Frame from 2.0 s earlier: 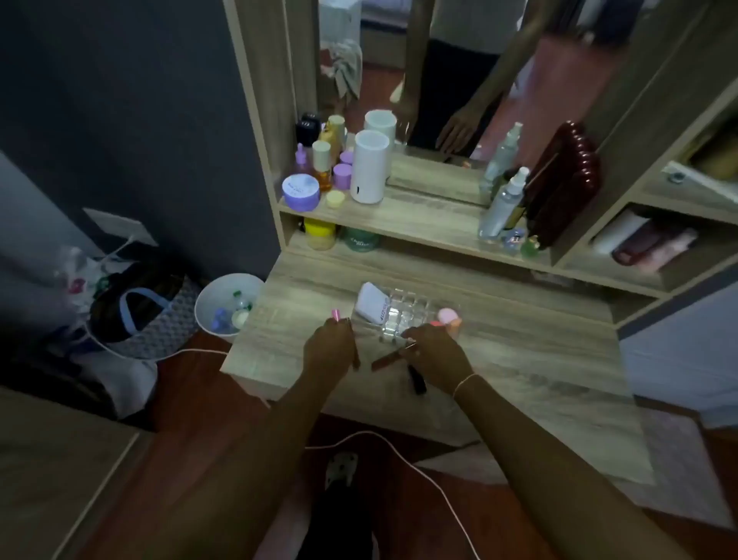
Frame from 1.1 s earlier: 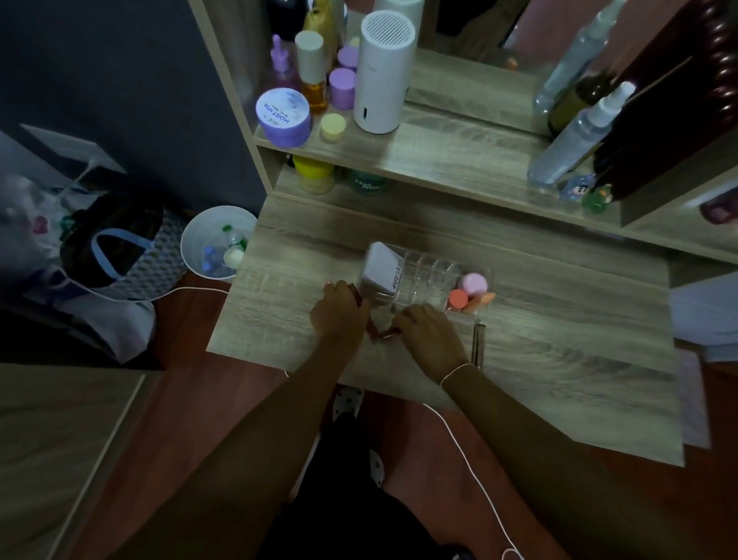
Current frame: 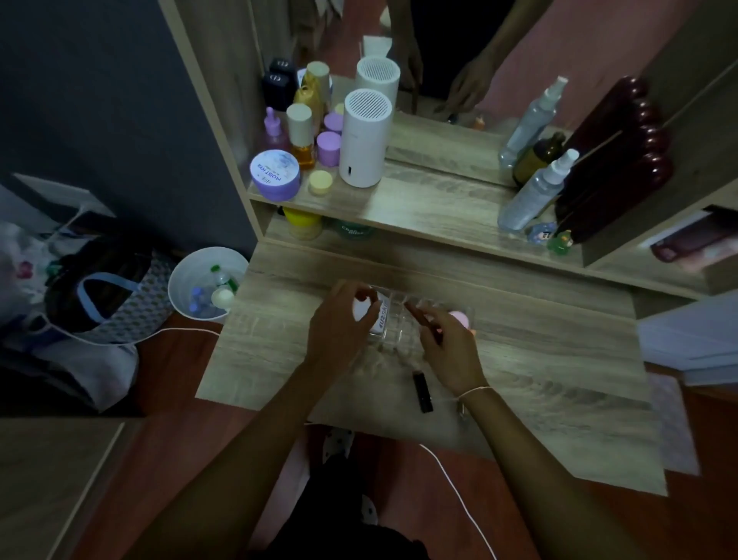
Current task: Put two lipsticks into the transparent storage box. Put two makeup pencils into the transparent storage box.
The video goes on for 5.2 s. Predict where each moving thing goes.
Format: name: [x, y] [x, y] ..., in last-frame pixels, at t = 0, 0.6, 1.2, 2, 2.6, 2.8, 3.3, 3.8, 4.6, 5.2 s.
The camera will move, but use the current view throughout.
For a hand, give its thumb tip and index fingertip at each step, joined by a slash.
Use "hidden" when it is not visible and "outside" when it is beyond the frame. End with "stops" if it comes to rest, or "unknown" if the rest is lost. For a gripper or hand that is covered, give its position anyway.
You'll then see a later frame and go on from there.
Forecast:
brown lipstick tube: [369, 296] [395, 285] [403, 293] stops
brown lipstick tube: [417, 314] [425, 298] stops
pink makeup pencil: [319, 329] [319, 329] [319, 329] [319, 329] [319, 329] [319, 329] [319, 329] [326, 345] [319, 320] [390, 290]
gold makeup pencil: [464, 409] [464, 409] [464, 409] [464, 409] [464, 409] [464, 409] [464, 409] [464, 409] [490, 375] [480, 299]
left hand: [377, 302]/[367, 295] [398, 288]/[396, 279] [406, 291]/[404, 282] [405, 294]/[400, 281] [396, 295]/[389, 282] [388, 305]/[381, 289] [370, 345]/[371, 328] [342, 358]/[322, 338] [334, 332]/[313, 310] [396, 304]/[392, 289]
right hand: [422, 327]/[417, 311] [421, 302]/[423, 295] [414, 303]/[415, 297] [417, 308]/[420, 294] [419, 306]/[423, 289] [426, 313]/[432, 292] [449, 344]/[457, 328] [472, 393]/[473, 384] [474, 379]/[480, 383] [462, 304]/[475, 299]

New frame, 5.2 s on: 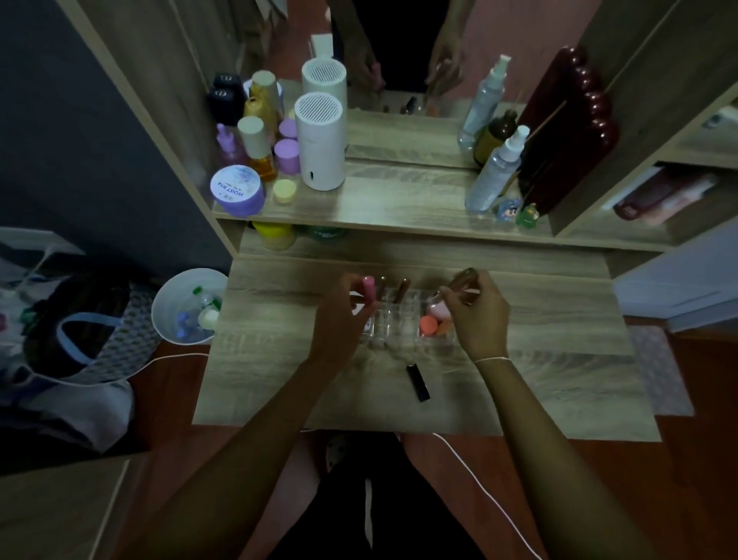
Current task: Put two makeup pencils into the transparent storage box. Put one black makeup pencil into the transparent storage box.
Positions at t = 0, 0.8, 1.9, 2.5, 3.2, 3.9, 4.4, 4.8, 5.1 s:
pink makeup pencil: [369, 289] [383, 298] [381, 306] stops
gold makeup pencil: [457, 284] [420, 281] [418, 288] stops
black makeup pencil: [417, 382] [417, 382] [417, 382] [417, 382] [419, 379] [406, 311] [402, 311] [396, 311] [396, 310]
left hand: [377, 301]/[371, 287] [385, 299]/[383, 297] [380, 306]/[379, 303] [374, 338]/[372, 318] [379, 379]/[382, 346] [374, 376]/[379, 343] [374, 386]/[381, 343] stops
right hand: [441, 291]/[453, 285] [413, 295]/[416, 284] [415, 304]/[413, 288] [424, 327]/[425, 310] [410, 385]/[428, 366] [403, 317]/[414, 313] [408, 318]/[407, 303] [408, 316]/[403, 302] [413, 316]/[401, 303]

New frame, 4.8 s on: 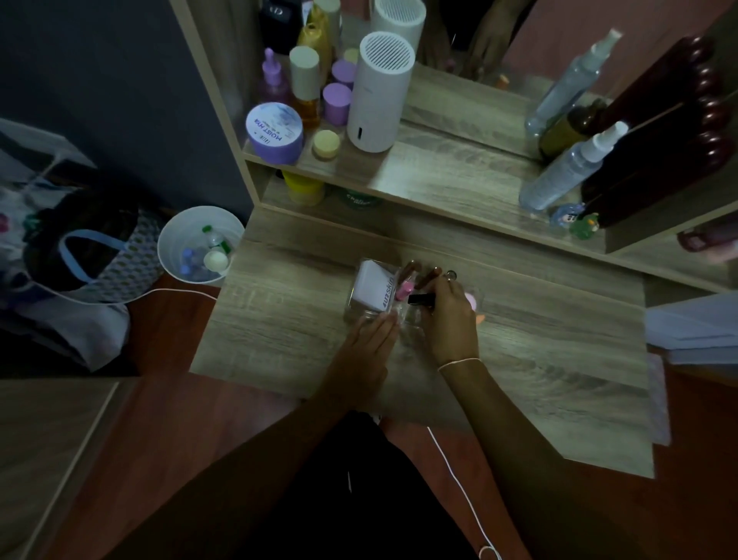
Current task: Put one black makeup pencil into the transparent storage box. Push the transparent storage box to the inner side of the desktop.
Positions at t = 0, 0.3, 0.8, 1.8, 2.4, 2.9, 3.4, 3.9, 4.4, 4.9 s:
black makeup pencil: [422, 300] [422, 300] [418, 298] [478, 299] stops
transparent storage box: [414, 303] [414, 303] [414, 303] [414, 303] [415, 301] [431, 304] [475, 311] [523, 315] [548, 308] [553, 306]
left hand: [381, 364]/[397, 324] [380, 366]/[397, 326] [381, 368]/[397, 326] [369, 367]/[375, 331] [356, 344]/[343, 305] [369, 344]/[361, 307] [410, 351]/[406, 314] [474, 355]/[465, 315] [498, 351]/[494, 312] [505, 346]/[500, 308]
right hand: [431, 306]/[428, 291] [437, 308]/[426, 292] [429, 304]/[421, 298] [444, 369]/[453, 349] [425, 362]/[463, 334] [444, 362]/[479, 339] [488, 367]/[529, 346] [544, 369]/[580, 347] [571, 364]/[604, 343] [576, 362]/[609, 340]

